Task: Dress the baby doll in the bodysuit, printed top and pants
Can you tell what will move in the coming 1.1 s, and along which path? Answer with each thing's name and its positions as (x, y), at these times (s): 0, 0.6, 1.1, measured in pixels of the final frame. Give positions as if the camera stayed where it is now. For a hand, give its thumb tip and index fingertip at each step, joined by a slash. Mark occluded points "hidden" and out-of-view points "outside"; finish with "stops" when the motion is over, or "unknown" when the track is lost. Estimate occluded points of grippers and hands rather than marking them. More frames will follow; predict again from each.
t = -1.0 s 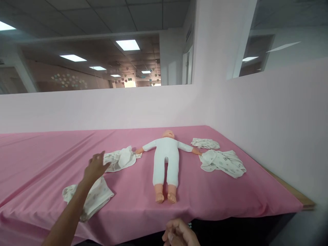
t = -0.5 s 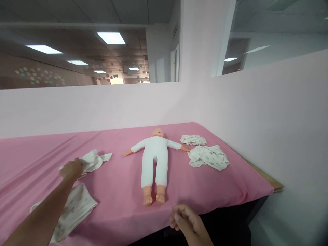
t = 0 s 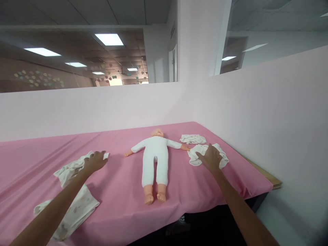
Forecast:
printed long-sleeved baby top: (206, 156) (198, 159) (185, 166)
left hand: (107, 157)/(105, 152) (160, 158)/(157, 141) (160, 145)/(158, 145)

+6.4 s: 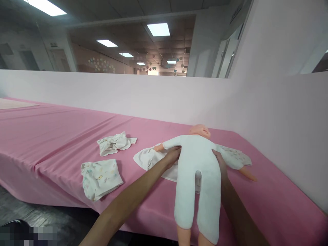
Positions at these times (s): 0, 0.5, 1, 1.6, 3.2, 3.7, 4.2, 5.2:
baby doll with white body: (198, 163) (189, 168) (189, 170) (190, 167) (191, 170) (196, 175) (195, 178) (188, 171)
printed long-sleeved baby top: (163, 165) (163, 165) (161, 164) (161, 164) (167, 160) (167, 162) (171, 161) (199, 171)
left hand: (189, 151)/(190, 150) (175, 149)/(174, 148) (167, 152)/(167, 151) (156, 148)/(157, 148) (156, 155)/(152, 157) (191, 153)/(192, 149) (216, 174)/(218, 168) (208, 159)/(208, 155)

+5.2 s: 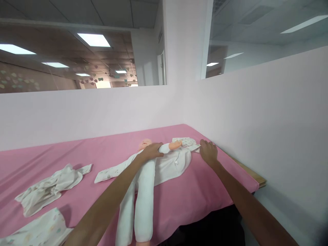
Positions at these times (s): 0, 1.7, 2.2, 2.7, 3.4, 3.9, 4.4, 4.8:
printed long-sleeved baby top: (164, 166) (162, 168) (162, 167) (159, 167) (148, 167) (140, 169) stops
left hand: (163, 154)/(163, 150) (175, 158)/(173, 155) (165, 158)/(166, 158) (128, 168)/(127, 173) (143, 167)/(144, 167) (137, 152)/(133, 156) (140, 149)/(140, 151) (140, 151)/(142, 149)
right hand: (203, 147)/(200, 146) (184, 146)/(183, 144) (171, 163)/(170, 152) (162, 167)/(160, 169) (157, 155)/(158, 158) (148, 144)/(145, 146) (150, 147)/(148, 146) (152, 144)/(150, 144)

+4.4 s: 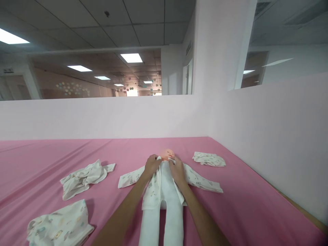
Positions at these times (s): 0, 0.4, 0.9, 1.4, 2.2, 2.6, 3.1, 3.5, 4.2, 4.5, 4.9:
left hand: (159, 160)/(159, 161) (159, 162)/(161, 160) (163, 162)/(165, 162) (165, 162)/(164, 166) (163, 162)/(164, 165) (162, 161)/(163, 165) (158, 171)/(159, 169) (158, 169)/(158, 172) (161, 171)/(160, 175) (160, 172)/(160, 177) (161, 176)/(160, 178)
right hand: (171, 160)/(168, 159) (173, 157)/(170, 157) (169, 159)/(167, 158) (170, 161)/(167, 160) (166, 162)/(162, 162) (165, 162)/(164, 159) (177, 170)/(174, 169) (170, 167)/(169, 167) (167, 171)/(164, 170) (167, 173)/(163, 171) (165, 175)/(160, 174)

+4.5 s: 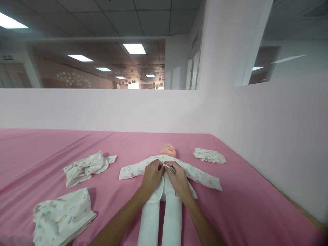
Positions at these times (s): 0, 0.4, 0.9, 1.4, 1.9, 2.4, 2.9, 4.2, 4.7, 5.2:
printed long-sleeved baby top: (165, 173) (163, 173) (162, 174) (169, 174) (169, 175) (166, 175) (165, 175) (155, 177) stops
left hand: (162, 165)/(161, 170) (162, 169)/(161, 171) (164, 162)/(160, 168) (161, 179)/(162, 180) (162, 175)/(161, 182) (162, 178)/(160, 185) (162, 180)/(163, 179) (162, 179)/(164, 185) (161, 176)/(162, 184) (161, 176)/(163, 180)
right hand: (168, 167)/(165, 165) (166, 169)/(161, 167) (167, 170)/(165, 165) (177, 177)/(175, 181) (170, 175)/(167, 176) (168, 182)/(162, 178) (170, 183)/(164, 178) (167, 182)/(161, 178) (166, 187)/(160, 177) (165, 189)/(162, 176)

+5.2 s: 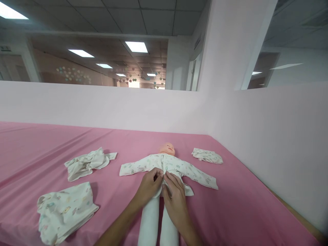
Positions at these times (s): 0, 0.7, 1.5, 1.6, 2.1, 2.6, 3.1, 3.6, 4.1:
baby doll with white body: (163, 184) (164, 182) (168, 167) (168, 167) (168, 167) (168, 167) (168, 167) (168, 167) hidden
printed long-sleeved baby top: (164, 170) (169, 172) (170, 154) stops
printed baby pants: (208, 156) (208, 156) (208, 156) (211, 155) (207, 148) (201, 172) (197, 192) (217, 199) (190, 227)
left hand: (162, 173)/(163, 177) (158, 165)/(155, 165) (157, 155)/(155, 153) (157, 155)/(155, 154) (159, 156)/(158, 153) (186, 157)/(187, 151) (182, 163)/(190, 162) (198, 195)/(203, 196) (181, 147)/(175, 152)
right hand: (166, 185)/(162, 173) (175, 167)/(173, 167) (188, 154)/(185, 154) (195, 155)/(194, 152) (209, 151)/(206, 154) (203, 154)/(196, 150) (194, 166)/(189, 160) (206, 151)/(197, 149) (227, 179)/(227, 180)

